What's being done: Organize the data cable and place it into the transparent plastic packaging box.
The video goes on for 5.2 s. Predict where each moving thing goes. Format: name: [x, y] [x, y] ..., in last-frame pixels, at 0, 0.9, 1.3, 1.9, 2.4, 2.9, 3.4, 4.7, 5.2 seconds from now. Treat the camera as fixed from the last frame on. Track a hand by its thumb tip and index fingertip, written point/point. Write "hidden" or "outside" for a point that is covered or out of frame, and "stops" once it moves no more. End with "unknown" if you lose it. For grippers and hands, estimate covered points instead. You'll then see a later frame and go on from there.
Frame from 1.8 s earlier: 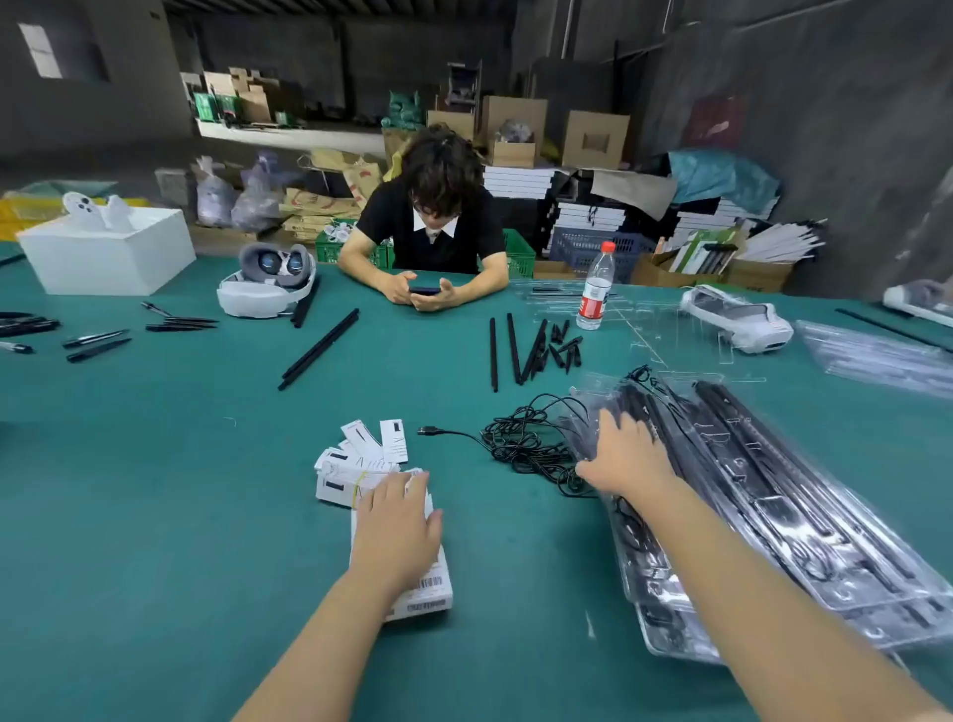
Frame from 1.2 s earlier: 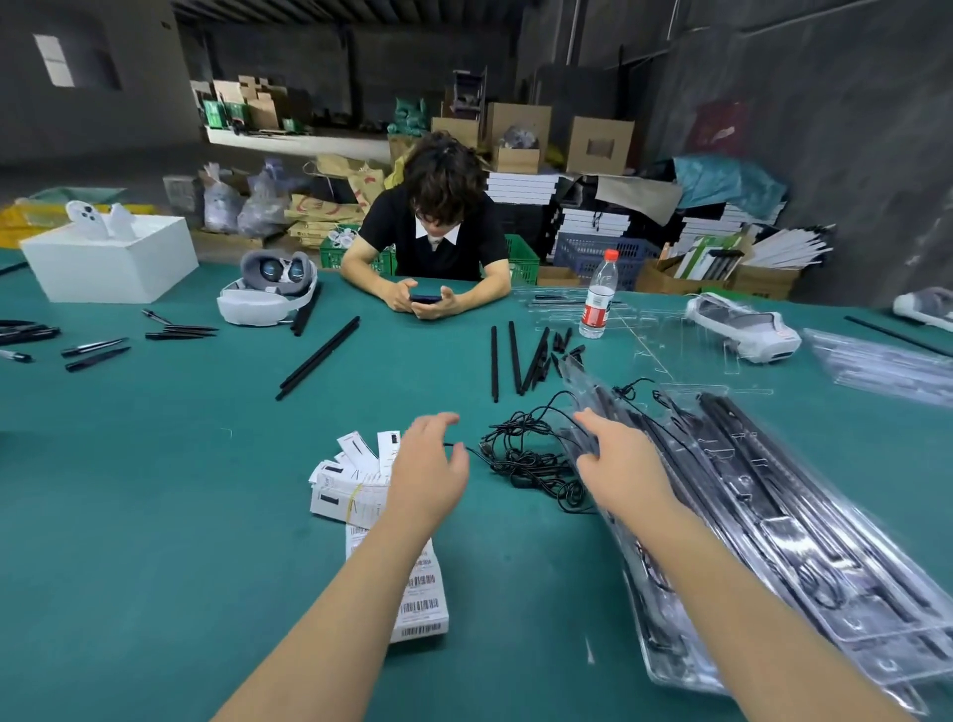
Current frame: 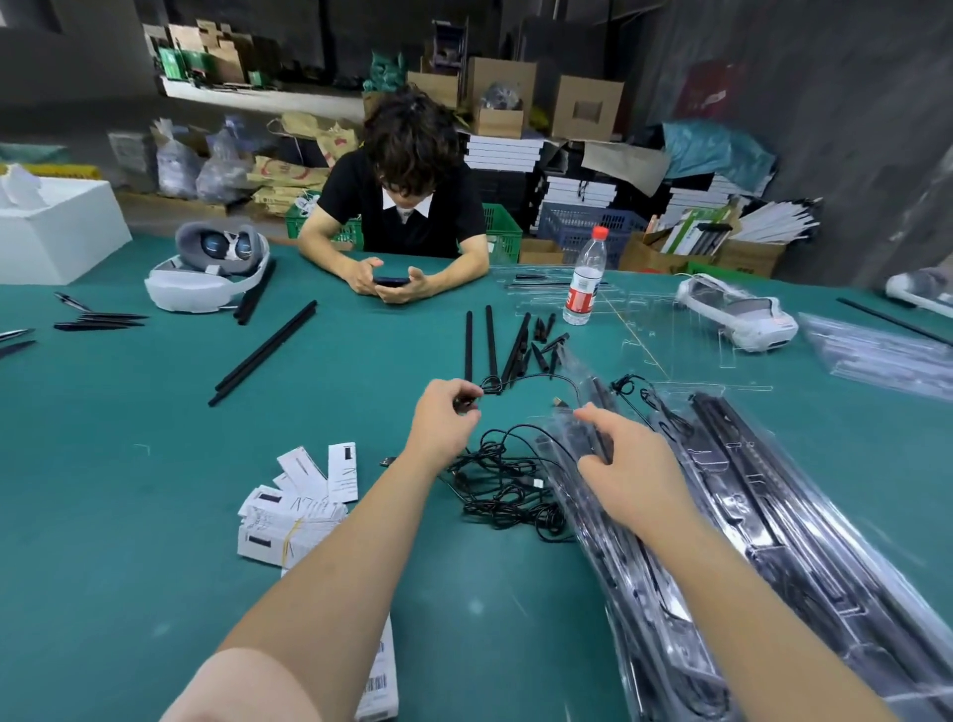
clear plastic packaging box with black rods: [625, 543] [565, 584] [520, 604] [520, 580] [477, 573] [485, 617] [494, 606] [442, 632] [442, 632]
black data cable: [484, 389] [413, 391] [442, 472] [457, 452] [408, 445] [405, 461] [373, 421] [308, 460] [324, 470]
left hand: [471, 410]/[480, 398] [394, 378]/[410, 363] [410, 460]/[431, 466] [482, 492]/[474, 479] [432, 472]/[427, 469] [407, 462]/[423, 445] [342, 428]/[358, 419] [298, 451]/[306, 450] [264, 464]/[275, 461]
right hand: [592, 457]/[578, 402] [486, 544]/[475, 477] [486, 547]/[502, 499] [582, 426]/[559, 418] [585, 414]/[569, 382] [400, 548]/[451, 472] [434, 595]/[440, 503] [290, 481]/[289, 453] [329, 478]/[327, 496]

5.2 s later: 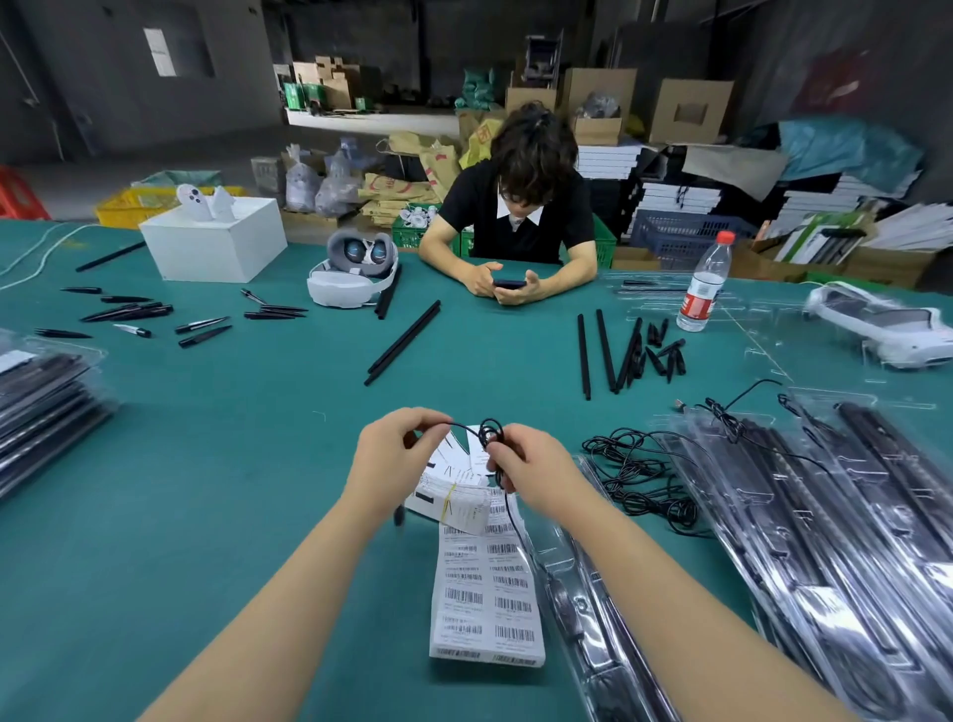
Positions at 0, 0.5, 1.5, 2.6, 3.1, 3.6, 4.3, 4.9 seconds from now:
black data cable: [490, 439] [514, 436] [524, 450] [530, 463] [534, 478] [526, 467] [498, 488] [524, 493]
left hand: [443, 429]/[452, 426] [485, 452]/[511, 427] [463, 449]/[456, 450] [485, 485]/[534, 466] [510, 477]/[517, 468] [502, 468]/[517, 485] [500, 479]/[501, 478] [519, 491]/[532, 490]
right hand: [491, 447]/[491, 462] [513, 432]/[499, 440] [521, 451]/[507, 464] [506, 466]/[511, 463] [544, 471]/[540, 467] [538, 482]/[544, 474] [520, 503]/[511, 485] [536, 512]/[516, 525]

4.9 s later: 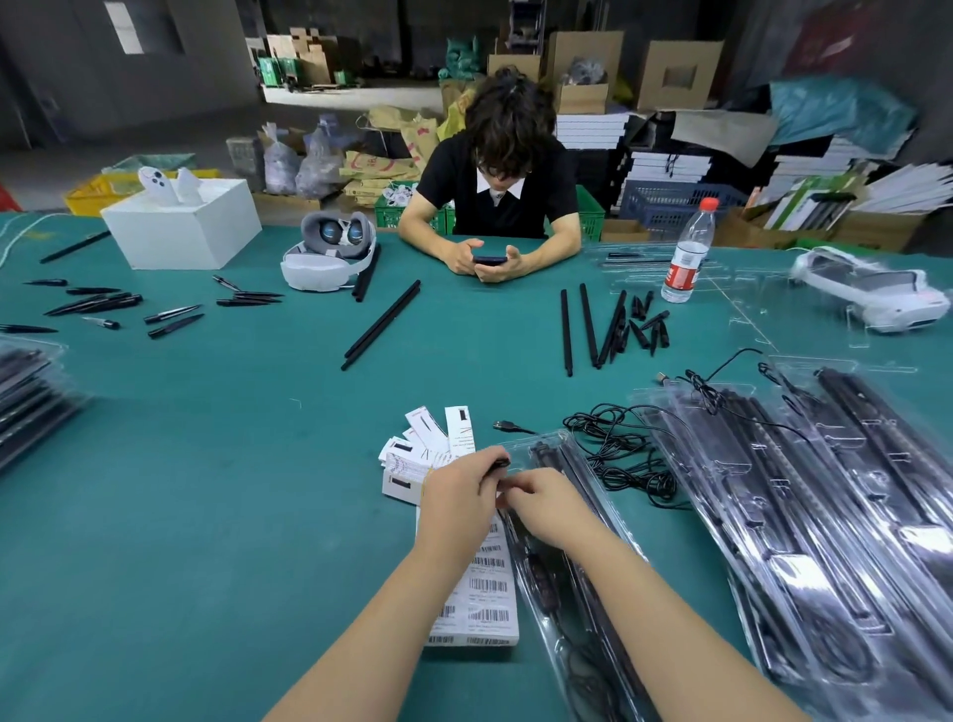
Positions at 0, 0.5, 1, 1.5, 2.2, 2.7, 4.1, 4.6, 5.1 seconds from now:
black data cable: [499, 473] [509, 509] [507, 507] [503, 512] [488, 505] [497, 509] [512, 508] [521, 502] [526, 497]
left hand: [493, 471]/[506, 470] [499, 515]/[524, 514] [489, 516]/[516, 507] [496, 512]/[488, 506] [488, 500]/[494, 507] [498, 506]/[501, 505] [520, 483]/[501, 484] [526, 483]/[510, 483] [522, 480]/[502, 489]
right hand: [512, 492]/[493, 506] [504, 466]/[507, 499] [508, 498]/[506, 494] [498, 499]/[499, 493] [501, 507]/[494, 493] [519, 502]/[520, 481] [524, 523]/[530, 470] [524, 527]/[522, 472] [523, 527]/[522, 476]

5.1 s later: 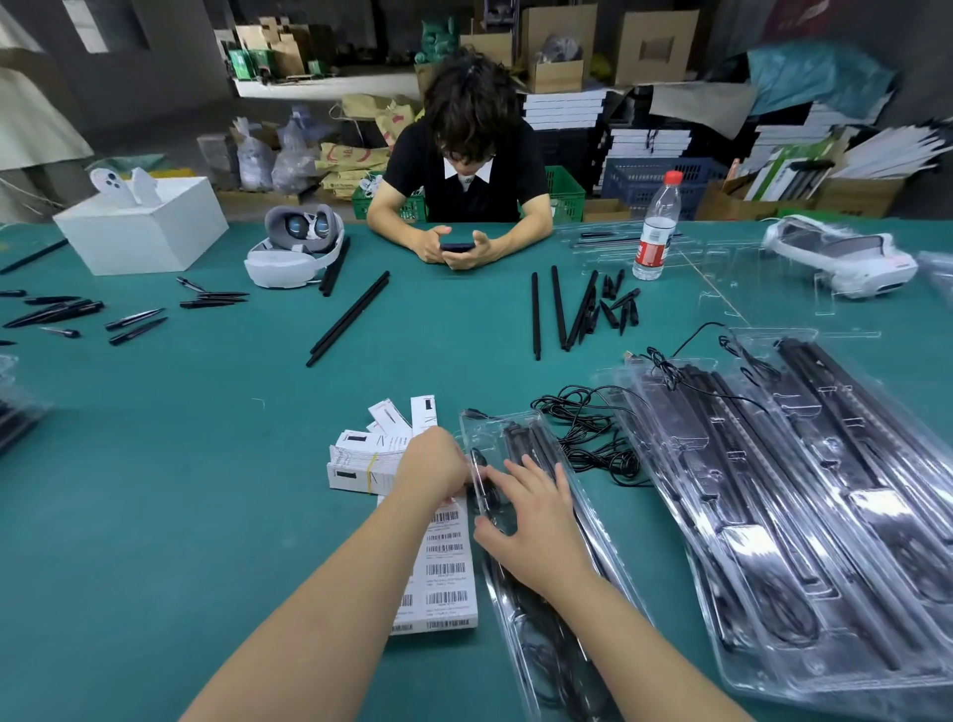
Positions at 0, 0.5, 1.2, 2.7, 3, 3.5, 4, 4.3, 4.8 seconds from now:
small white card: [423, 412] [423, 412] [423, 412] [433, 404] [446, 403] [440, 453] [454, 476] [464, 477] [470, 472]
left hand: [484, 467]/[465, 477] [457, 479]/[467, 473] [474, 474]/[469, 443] [438, 430]/[419, 420] [435, 403]/[437, 406] [432, 466]/[440, 467] [445, 479]/[461, 466] [459, 453]/[461, 470] [475, 458]/[470, 466]

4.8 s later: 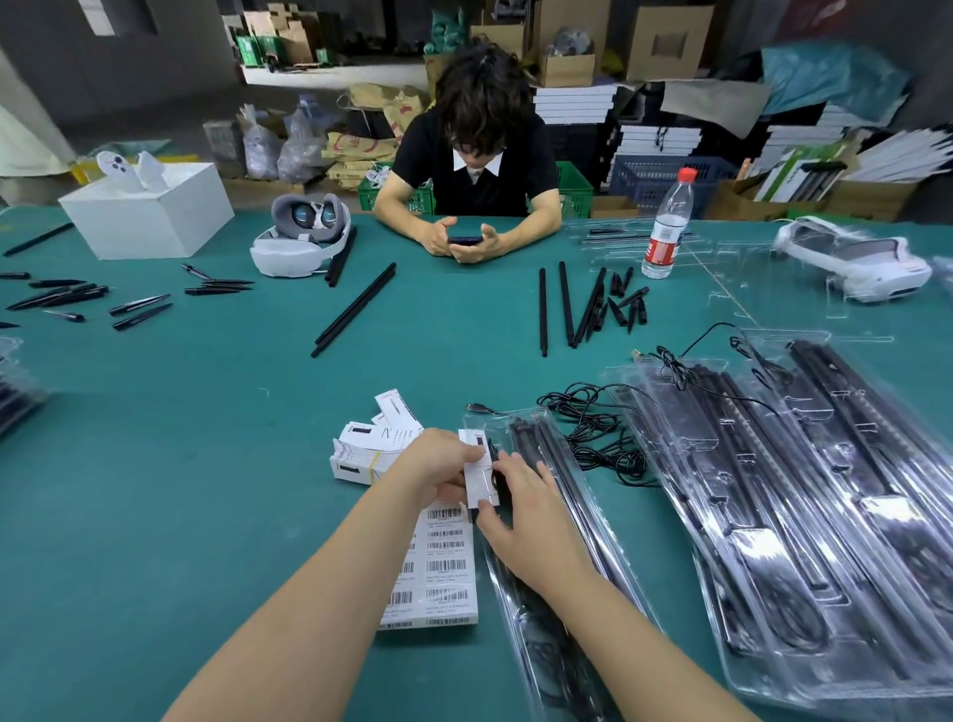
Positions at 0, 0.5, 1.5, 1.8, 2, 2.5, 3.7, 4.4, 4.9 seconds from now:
clear plastic packaging box with black rods: [555, 543] [555, 543] [555, 543] [555, 543] [555, 543] [555, 543] [558, 520] [563, 497] [557, 500]
small white card: [478, 467] [473, 467] [492, 469] [492, 461] [543, 416] stops
left hand: [480, 454]/[475, 461] [481, 453]/[471, 460] [478, 458]/[479, 465] [471, 459]/[475, 469] [451, 437]/[454, 443] [488, 427]/[470, 429] [485, 406]/[468, 406] [482, 334]/[467, 350] [487, 377]/[470, 385]
right hand: [483, 496]/[490, 457] [482, 497]/[493, 469] [476, 501]/[493, 484] [473, 501]/[481, 474] [471, 504]/[482, 470] [470, 509]/[481, 461] [482, 507]/[485, 439] [551, 392]/[534, 355] [574, 464]/[574, 472]

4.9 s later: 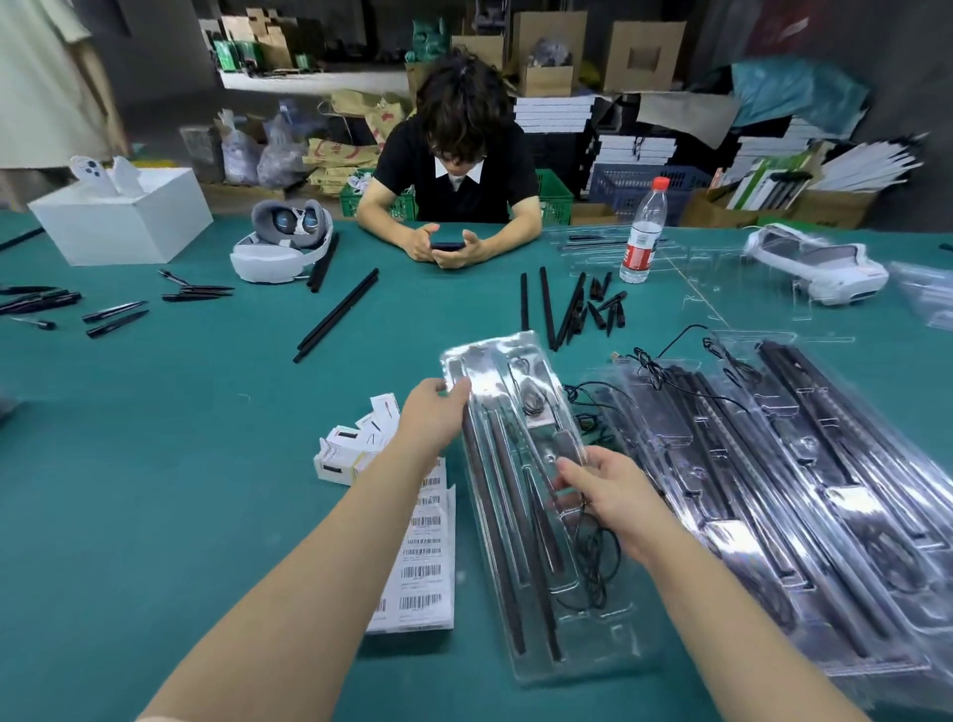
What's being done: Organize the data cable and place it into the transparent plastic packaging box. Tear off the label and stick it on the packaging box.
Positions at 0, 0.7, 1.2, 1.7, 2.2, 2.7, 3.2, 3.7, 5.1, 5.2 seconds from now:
barcode label sheet: [420, 551] [420, 551] [401, 569] [406, 545] [420, 585] [412, 594] [418, 599] [411, 601] [436, 560] [431, 563]
rubber-banded bundle of white cards: [344, 462] [342, 457] [325, 460] [294, 482] [262, 468] stops
loose pile of white cards: [377, 421] [377, 421] [377, 421] [377, 421] [361, 433] [372, 429] [390, 438] [356, 470] [331, 488] [331, 488]
left hand: [469, 379]/[454, 388] [348, 466]/[348, 448] [345, 463]/[352, 441] [276, 479]/[312, 457] [290, 446]/[332, 416] [337, 430]/[343, 417] [384, 455]/[403, 418] [376, 455]/[361, 432] [473, 464]/[467, 448] [473, 463]/[470, 446]
right hand: [556, 463]/[555, 471] [480, 476]/[476, 486] [401, 586]/[419, 567] [421, 506]/[431, 442] [407, 501]/[417, 477] [411, 528]/[432, 486] [414, 542]/[436, 504] [444, 529]/[451, 513] [475, 462]/[464, 470] [477, 458]/[460, 472]

